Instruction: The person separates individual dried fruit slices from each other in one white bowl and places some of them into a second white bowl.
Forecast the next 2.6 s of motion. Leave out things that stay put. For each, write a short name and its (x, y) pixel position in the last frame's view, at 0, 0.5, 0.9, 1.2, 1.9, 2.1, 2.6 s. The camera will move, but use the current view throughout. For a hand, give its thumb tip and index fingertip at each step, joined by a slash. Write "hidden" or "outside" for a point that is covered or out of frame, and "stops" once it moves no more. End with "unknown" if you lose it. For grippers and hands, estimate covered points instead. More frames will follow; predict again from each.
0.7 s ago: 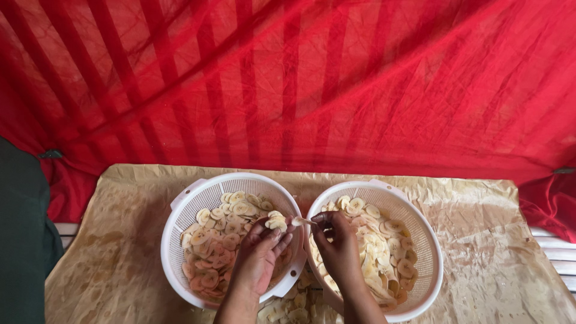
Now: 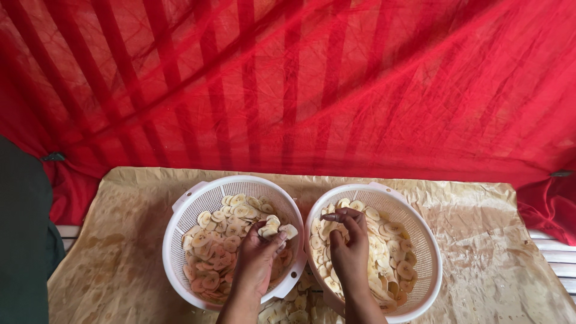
right hand: (333, 231)/(327, 219) (324, 221)/(320, 217) (316, 224)/(317, 223) (341, 218)/(346, 210) (299, 239)/(296, 231) (326, 220)/(318, 223) (294, 241)/(293, 226)

